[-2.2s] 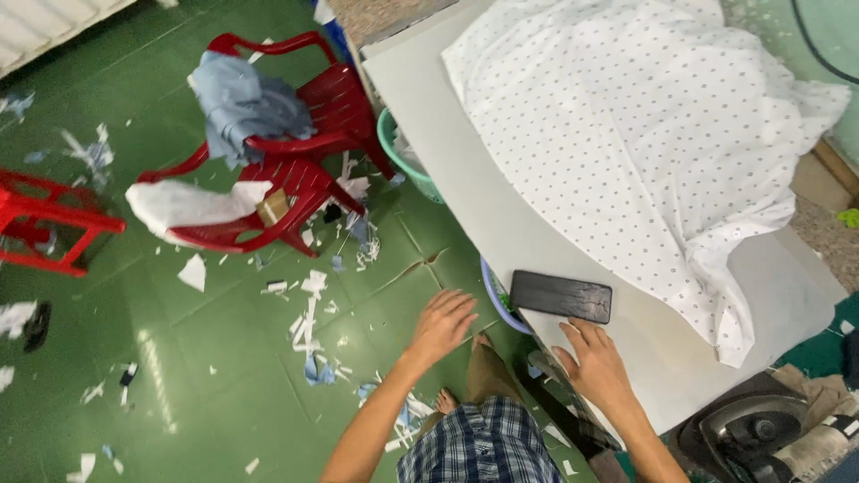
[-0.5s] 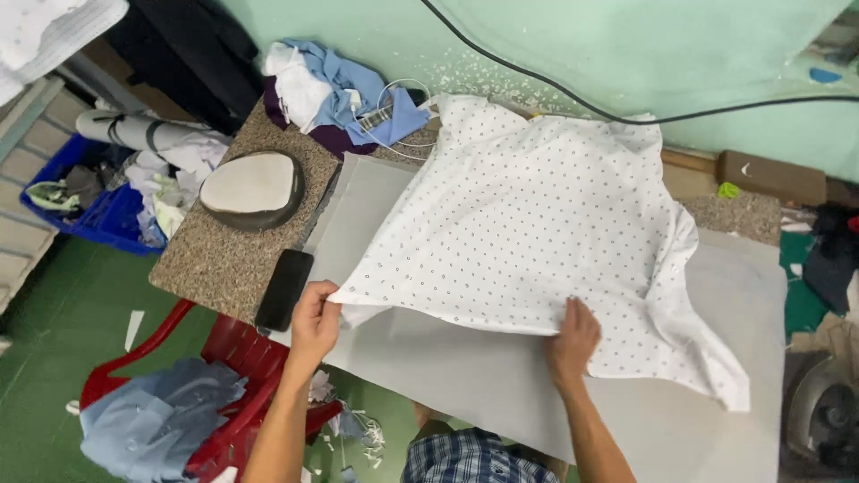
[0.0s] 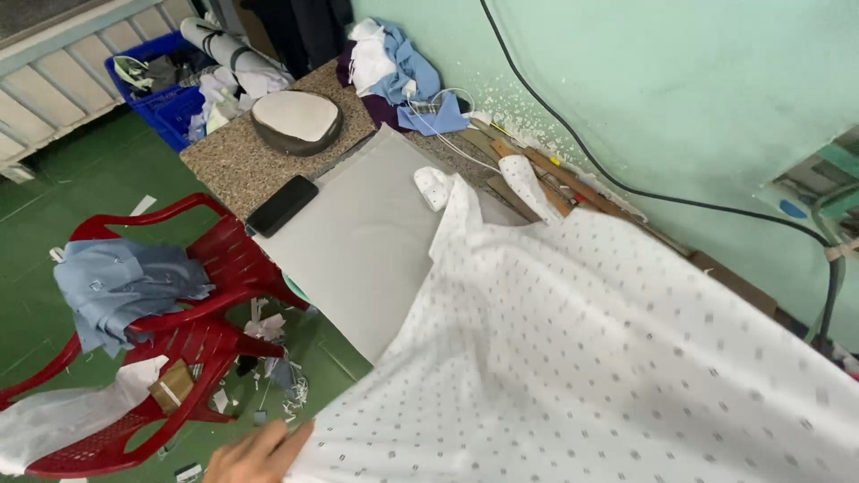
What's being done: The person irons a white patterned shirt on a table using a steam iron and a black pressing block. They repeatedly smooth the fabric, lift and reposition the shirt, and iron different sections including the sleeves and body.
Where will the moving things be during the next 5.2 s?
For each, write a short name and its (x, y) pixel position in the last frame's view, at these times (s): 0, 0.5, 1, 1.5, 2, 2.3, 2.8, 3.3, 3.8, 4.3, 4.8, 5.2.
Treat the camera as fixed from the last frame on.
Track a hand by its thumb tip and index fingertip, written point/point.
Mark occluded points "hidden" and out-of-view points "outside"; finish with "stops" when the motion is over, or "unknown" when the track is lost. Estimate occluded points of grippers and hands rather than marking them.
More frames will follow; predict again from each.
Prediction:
white patterned shirt: (577, 362) (510, 332) (421, 52) (480, 217) (493, 249) (493, 253) (498, 247) (497, 235) (499, 238) (497, 239) (494, 245) (490, 254)
left hand: outside/(313, 419) (296, 258)/(317, 256) (133, 134)/(124, 136) (321, 358)/(329, 352) (358, 428)/(380, 407) (425, 389)/(424, 363) (408, 271)/(388, 253) (421, 253)/(415, 237) (396, 225)/(380, 213) (435, 257)/(422, 239) (434, 246)/(425, 227) (433, 251)/(424, 231)

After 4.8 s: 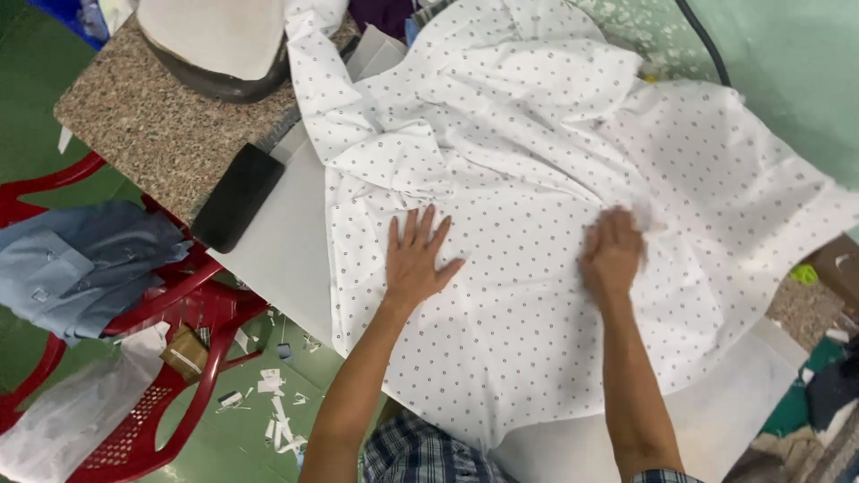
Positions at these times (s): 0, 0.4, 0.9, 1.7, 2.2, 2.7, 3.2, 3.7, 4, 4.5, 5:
white patterned shirt: (537, 208) (530, 219) (506, 204) (520, 204) stops
black pressing block: (238, 197) (238, 197) (238, 197) (238, 197) (238, 197) (238, 197) (238, 197) (238, 197) (238, 190) (422, 278) (507, 385)
steam iron: outside outside outside outside (494, 397) (469, 309) (474, 313) (469, 275) (467, 281) (514, 397) outside
left hand: (465, 260)/(449, 220) (462, 262)/(447, 224) (595, 429)/(588, 384) outside (454, 318)/(464, 284) (427, 249)/(439, 224) (430, 246)/(439, 218) (360, 207)/(347, 178) (258, 213)/(235, 177) (423, 312)/(416, 282) (510, 420)/(516, 393)
right hand: (590, 227)/(602, 213) (604, 361)/(627, 346) outside outside (483, 394)/(504, 370) (457, 292)/(477, 270) (459, 300)/(484, 303) (455, 255)/(483, 261) (452, 252)/(480, 267) (499, 391)/(520, 389) outside

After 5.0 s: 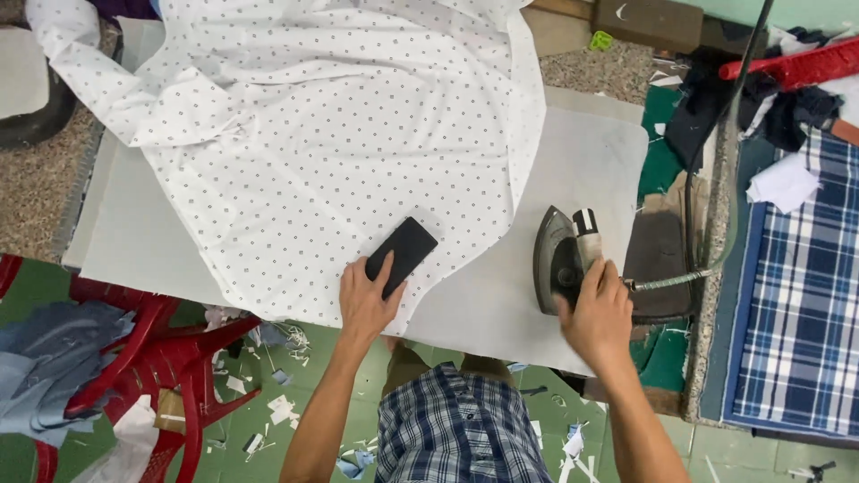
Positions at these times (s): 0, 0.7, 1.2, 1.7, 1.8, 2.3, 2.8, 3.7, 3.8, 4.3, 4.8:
black pressing block: (397, 259) (422, 288) (422, 288) (422, 288) (422, 288) (422, 288) (422, 288) (422, 288) (422, 288) (438, 274) (346, 237)
steam iron: (572, 266) (532, 233) (309, 209) (285, 153) (287, 136) (317, 164) (303, 197) (280, 166) (276, 166) (297, 176) (256, 168)
left hand: (404, 282)/(392, 254) (287, 247)/(256, 215) (276, 184)/(275, 154) (262, 172)/(255, 142) (262, 172)/(255, 140) (265, 174)/(262, 144) (264, 171)/(258, 142) (248, 168)/(237, 139) (237, 172)/(221, 150) (443, 303)/(421, 259) (358, 245)/(325, 224)
right hand: (558, 302)/(600, 262) (519, 224)/(539, 198) (292, 203)/(308, 177) (270, 137)/(301, 134) (273, 116)/(301, 121) (306, 138)/(332, 148) (288, 189)/(315, 171) (261, 155)/(292, 146) (257, 153)/(287, 148) (262, 156)/(288, 150) (229, 165)/(252, 152)

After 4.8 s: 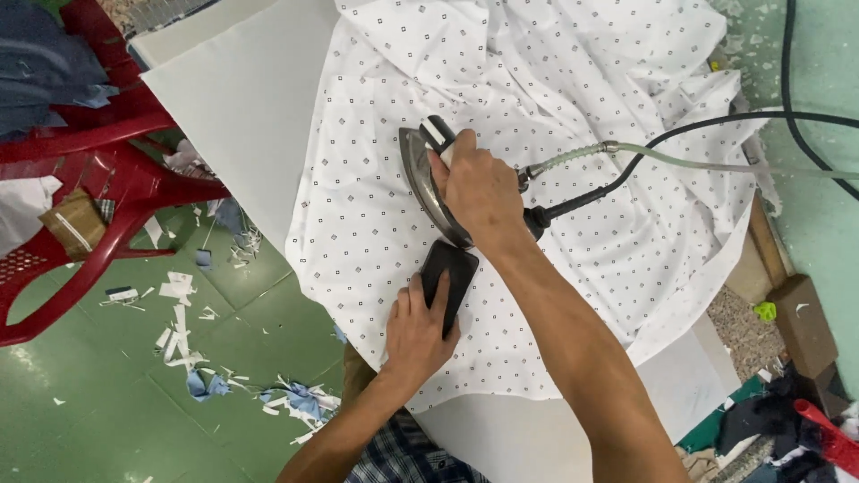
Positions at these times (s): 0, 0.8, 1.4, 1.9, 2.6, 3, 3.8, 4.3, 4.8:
black pressing block: (442, 288) (443, 275) (444, 274) (442, 276) (446, 172) (450, 310) (455, 298) (455, 183) (455, 183)
steam iron: (451, 184) (460, 168) (461, 163) (473, 169) (622, 479) outside outside outside (478, 329)
left hand: (454, 316)/(446, 274) (457, 298)/(446, 255) (456, 297)/(446, 254) (457, 302)/(444, 255) (479, 189)/(450, 146) (482, 323)/(462, 281) (463, 338)/(474, 300) (478, 325)/(476, 273) (494, 460)/(490, 413)
right hand: (432, 157)/(462, 163) (433, 141)/(464, 142) (437, 143)/(466, 137) (448, 146)/(475, 144) (651, 469)/(662, 472) outside outside outside (466, 309)/(487, 283)

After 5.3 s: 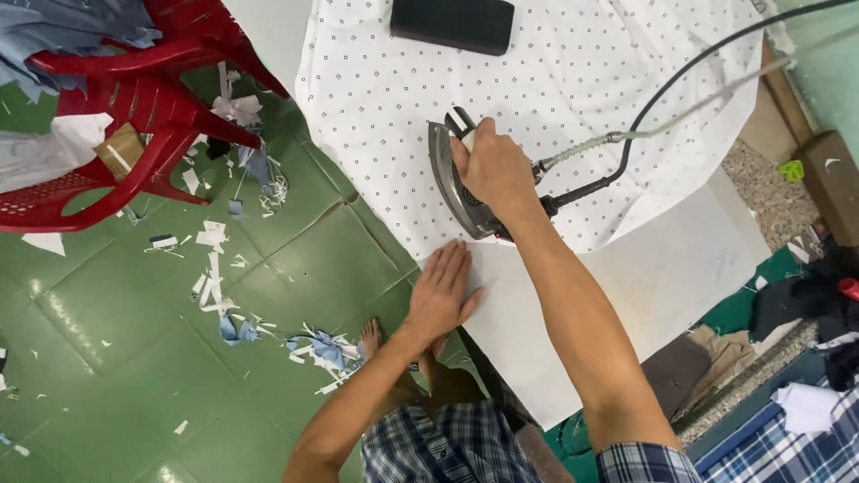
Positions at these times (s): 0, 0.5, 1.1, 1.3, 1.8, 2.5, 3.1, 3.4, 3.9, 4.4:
black pressing block: (452, 21) (452, 21) (452, 21) (452, 21) (452, 21) (449, 21) (427, 66) (434, 89) (428, 50) (443, 115)
steam iron: (470, 181) (486, 225) (479, 224) (480, 241) (483, 248) (496, 224) (497, 221) (496, 222) (494, 225) (501, 264)
left hand: (484, 288)/(471, 253) (461, 290)/(434, 243) (459, 297)/(433, 244) (457, 300)/(432, 246) (453, 303)/(433, 247) (437, 70)/(441, 17) (413, 73)/(467, 59) (412, 86)/(470, 90) (409, 53)/(466, 46) (420, 115)/(479, 119)
right hand: (454, 143)/(479, 149) (477, 195)/(497, 204) (472, 190)/(496, 199) (473, 205)/(498, 213) (469, 212)/(499, 223) (475, 201)/(497, 194) (467, 211)/(494, 216) (469, 211)/(490, 225) (472, 206)/(493, 224) (478, 243)/(497, 260)

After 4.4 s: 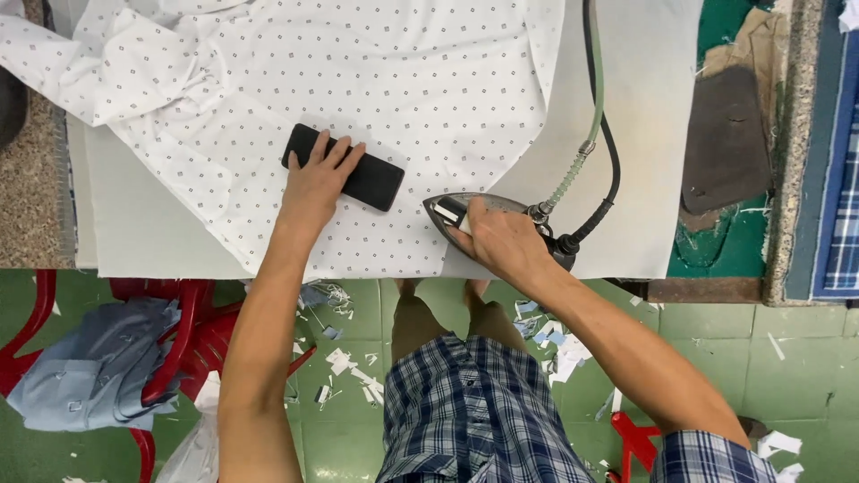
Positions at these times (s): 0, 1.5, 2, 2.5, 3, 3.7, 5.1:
black pressing block: (344, 168) (267, 118) (223, 96) (256, 97) (342, 147) (469, 178) (365, 136)
steam iron: (485, 229) (468, 177) (368, 153) (434, 167) (475, 181) (628, 153) (640, 138)
left hand: (328, 195)/(363, 149) (279, 157)/(313, 113) (251, 146)/(285, 101) (249, 145)/(284, 97) (327, 183)/(364, 145) (447, 218)/(477, 184) (382, 188)/(360, 147)
right hand: (454, 236)/(479, 228) (448, 172)/(478, 137) (348, 130)/(383, 140) (422, 143)/(445, 161) (455, 162)/(481, 174) (605, 203)/(652, 160) (581, 127)/(611, 96)

